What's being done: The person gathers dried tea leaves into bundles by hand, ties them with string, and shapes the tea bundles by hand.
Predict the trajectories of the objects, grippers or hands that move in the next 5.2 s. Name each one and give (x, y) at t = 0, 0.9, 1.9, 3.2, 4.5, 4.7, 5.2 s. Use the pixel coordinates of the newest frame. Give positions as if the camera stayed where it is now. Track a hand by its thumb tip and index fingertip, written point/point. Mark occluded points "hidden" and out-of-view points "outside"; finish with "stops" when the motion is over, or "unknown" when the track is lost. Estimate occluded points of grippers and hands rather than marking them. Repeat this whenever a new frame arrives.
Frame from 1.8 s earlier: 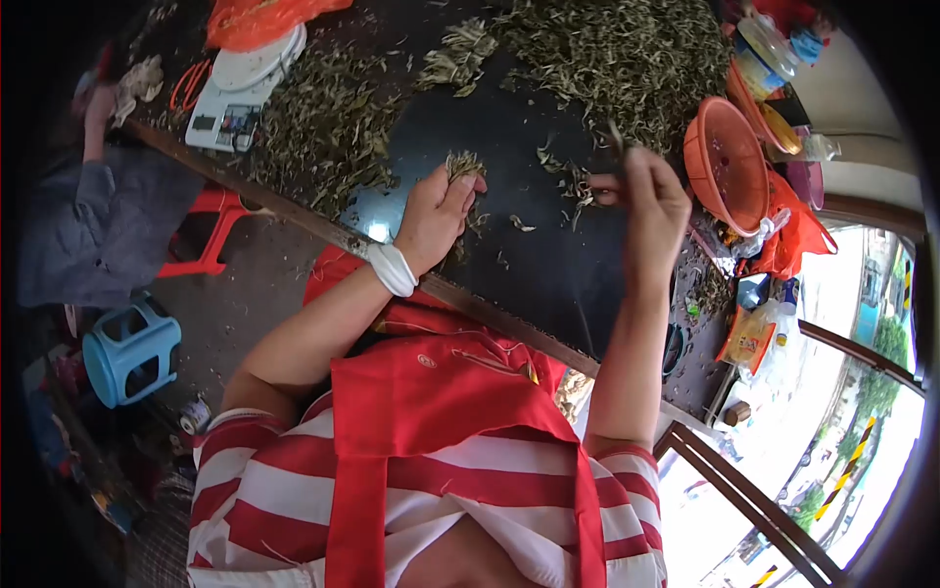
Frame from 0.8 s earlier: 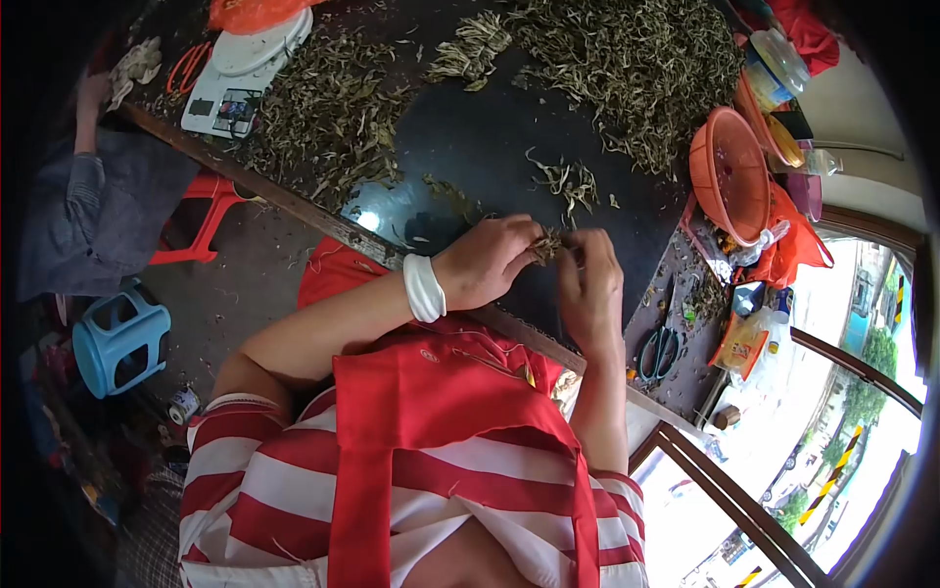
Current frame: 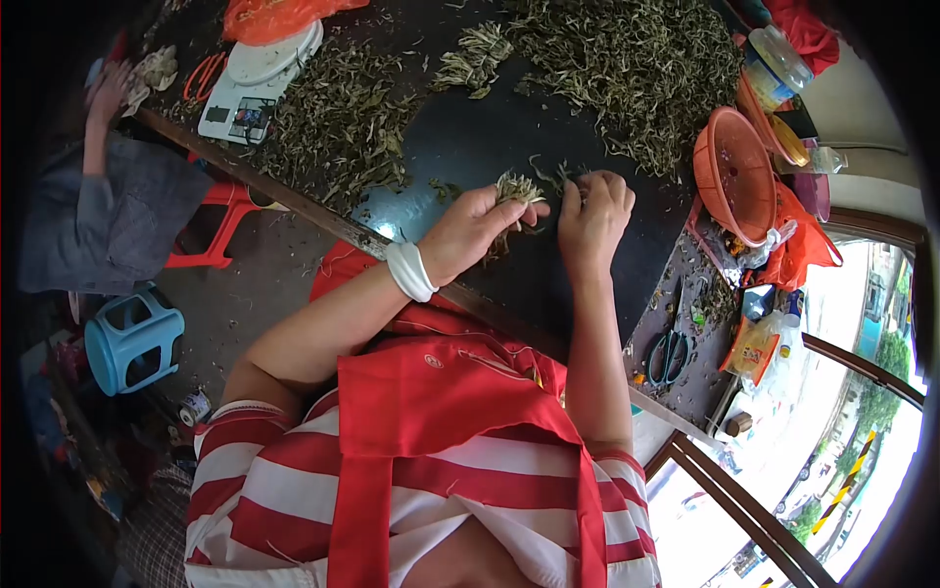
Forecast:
bundle of dried tea leaves: (515, 194) (506, 186) (526, 208) (554, 201) (492, 326) (530, 299) (427, 218)
left hand: (519, 203)/(531, 219) (510, 192)/(525, 208) (536, 209)/(548, 222) (566, 209)/(584, 216) (532, 335)/(521, 342) (533, 308)/(528, 320) (419, 235)/(434, 251)
right hand: (590, 187)/(592, 184) (623, 208)/(627, 204) (581, 231)/(584, 226) (580, 246)/(586, 232) (535, 343)/(533, 325) (582, 292)/(584, 261) (361, 172)/(364, 117)

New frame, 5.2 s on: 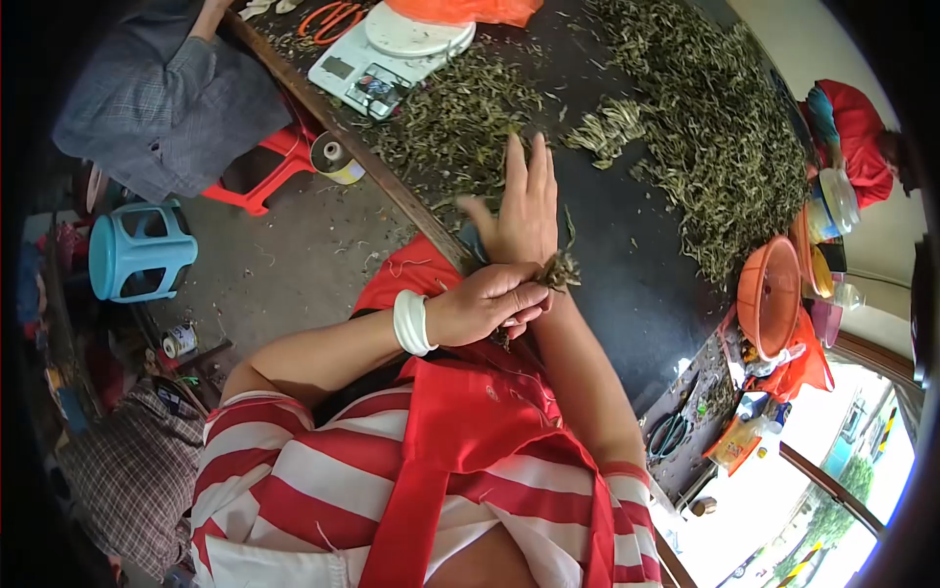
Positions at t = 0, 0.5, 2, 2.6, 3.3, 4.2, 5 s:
bundle of dried tea leaves: (552, 275) (559, 276) (620, 244) (597, 232) (543, 200) (573, 219) (534, 210)
left hand: (542, 288)/(548, 306) (556, 276)/(567, 289) (628, 277)/(634, 272) (596, 250)/(607, 253) (543, 216)/(552, 223) (574, 229)/(584, 238) (533, 222)/(544, 230)
right hand: (485, 197)/(511, 149) (634, 273)/(640, 258) (614, 282)/(620, 273) (602, 270)/(591, 266) (573, 253)/(579, 242) (579, 276)/(588, 257) (556, 299)/(559, 288)

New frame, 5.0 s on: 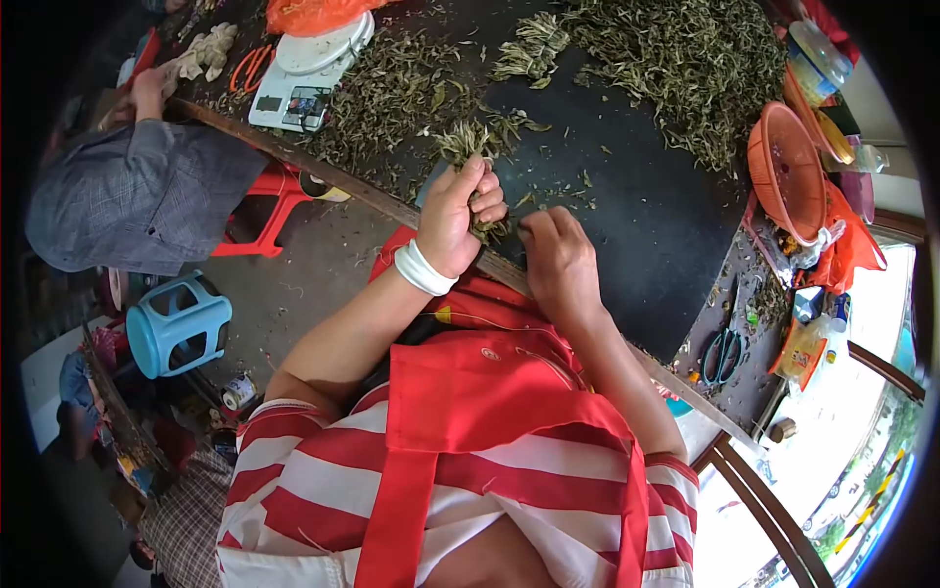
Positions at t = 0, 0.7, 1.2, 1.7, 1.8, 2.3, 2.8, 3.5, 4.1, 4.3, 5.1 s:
bundle of dried tea leaves: (467, 150) (375, 165) (369, 169) (362, 187) (411, 182) (571, 264) (543, 318) (646, 253) (652, 283) (645, 270) (648, 277)
thin white string: hidden hidden hidden hidden hidden (596, 372) (714, 340) (658, 324) (682, 328) (672, 323) (650, 314)
left hand: (470, 161)/(486, 165) (371, 146)/(388, 150) (373, 161)/(388, 166) (375, 181)/(387, 188) (426, 193)/(435, 204) (574, 278)/(566, 302) (584, 335)/(588, 330) (643, 233)/(636, 232) (649, 267)/(643, 265) (648, 260)/(643, 258) (636, 263)/(631, 256)
right hand: (533, 232)/(531, 220) (454, 285)/(445, 268) (514, 266)/(507, 261) (451, 311)/(450, 312) (514, 294)/(511, 293) (660, 308)/(664, 275) (581, 333)/(582, 312) (725, 282)/(726, 280) (700, 276)/(699, 272) (727, 271)/(732, 269) (667, 261)/(664, 248)

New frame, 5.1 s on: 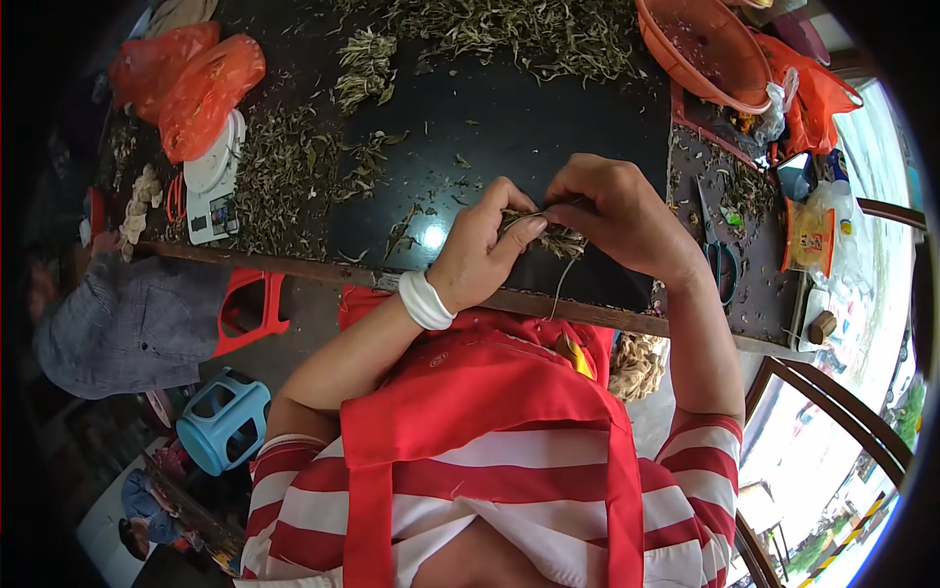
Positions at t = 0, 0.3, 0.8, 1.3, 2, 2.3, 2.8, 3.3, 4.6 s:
bundle of dried tea leaves: (549, 235) (571, 234) (537, 245) (523, 197) (525, 204) (566, 230) (523, 213) (522, 243) (447, 184)
thin white string: (564, 275) (565, 290) (546, 300) (510, 283) (596, 279) hidden hidden hidden (482, 270)
teal-handled scissors: (717, 256) (717, 256) (717, 256) (717, 256) (717, 256) (717, 256) (717, 256) (717, 256) (561, 273)
left hand: (533, 225)/(527, 219) (550, 210)/(546, 216) (525, 207)/(526, 223) (472, 183)/(473, 186) (501, 194)/(500, 189) (528, 219)/(528, 216) (497, 203)/(491, 201) (509, 206)/(498, 208) (449, 175)/(456, 187)
right hand: (559, 209)/(550, 197) (577, 263)/(579, 195) (529, 250)/(536, 222) (494, 200)/(501, 184) (511, 252)/(498, 246) (539, 222)/(526, 206) (517, 279)/(492, 270) (523, 228)/(518, 216) (532, 291)/(548, 262)

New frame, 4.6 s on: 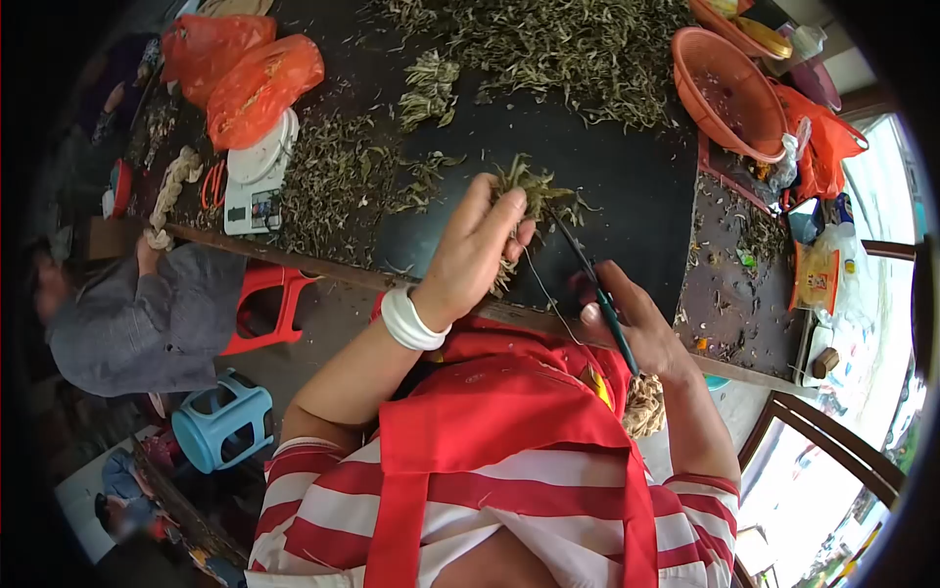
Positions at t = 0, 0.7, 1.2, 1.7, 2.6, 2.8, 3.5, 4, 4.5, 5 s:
bundle of dried tea leaves: (517, 206) (511, 238) (560, 234) (543, 252) (588, 229) (579, 229) (590, 229) (583, 225) (579, 218) (586, 222)
thin white string: (540, 287) (523, 294) (568, 291) (551, 309) (568, 308) (566, 309) (569, 310) (560, 313) stops
teal-handled scissors: (602, 298) (704, 273) (728, 296) stops
left hand: (520, 198)/(524, 210) (524, 225)/(530, 233) (556, 268)/(571, 227) (531, 239)/(560, 227) (580, 240)/(580, 223) (580, 241)/(573, 234) (591, 223)/(587, 232) (572, 213)/(562, 227) (583, 208)/(574, 219) (582, 202)/(579, 224)
right hand: (577, 312)/(590, 288) (694, 292)/(710, 283) (585, 257)/(584, 230) (575, 256)/(577, 242) (593, 252)/(610, 223) (582, 251)/(589, 219) (601, 230)/(600, 213) (584, 229)/(585, 206) (584, 232)/(586, 195) (590, 228)/(593, 197)

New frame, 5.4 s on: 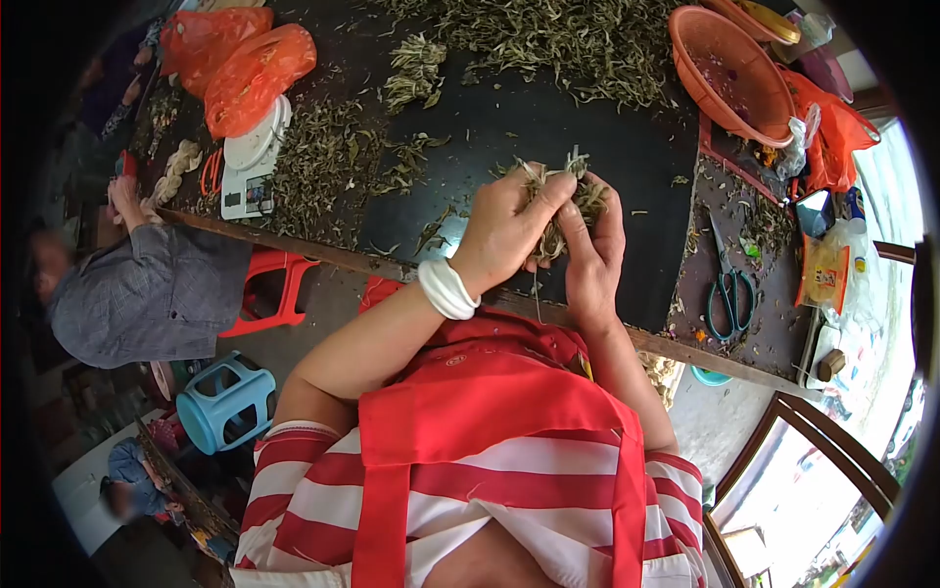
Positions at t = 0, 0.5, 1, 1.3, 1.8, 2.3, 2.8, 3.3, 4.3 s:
bundle of dried tea leaves: (564, 201) (561, 205) (563, 198) (572, 199) (587, 208) (577, 173) (532, 136) (535, 194) (532, 196)
thin white string: (536, 294) (539, 296) (538, 294) (546, 288) (570, 291) (563, 286) (555, 286) (545, 287) hidden
left hand: (566, 184)/(558, 206) (565, 186)/(554, 202) (562, 195)/(556, 210) (553, 195)/(555, 193) (548, 195)/(565, 167) (557, 191)/(563, 170) (535, 165)/(536, 142) (554, 217)/(549, 178) (479, 154)/(500, 131)
right hand: (569, 211)/(572, 177) (581, 212)/(577, 178) (574, 209)/(577, 179) (577, 199)/(590, 164) (582, 215)/(606, 168) (580, 180)/(595, 129) (529, 191)/(532, 171) (549, 187)/(537, 155) (547, 206)/(554, 183)

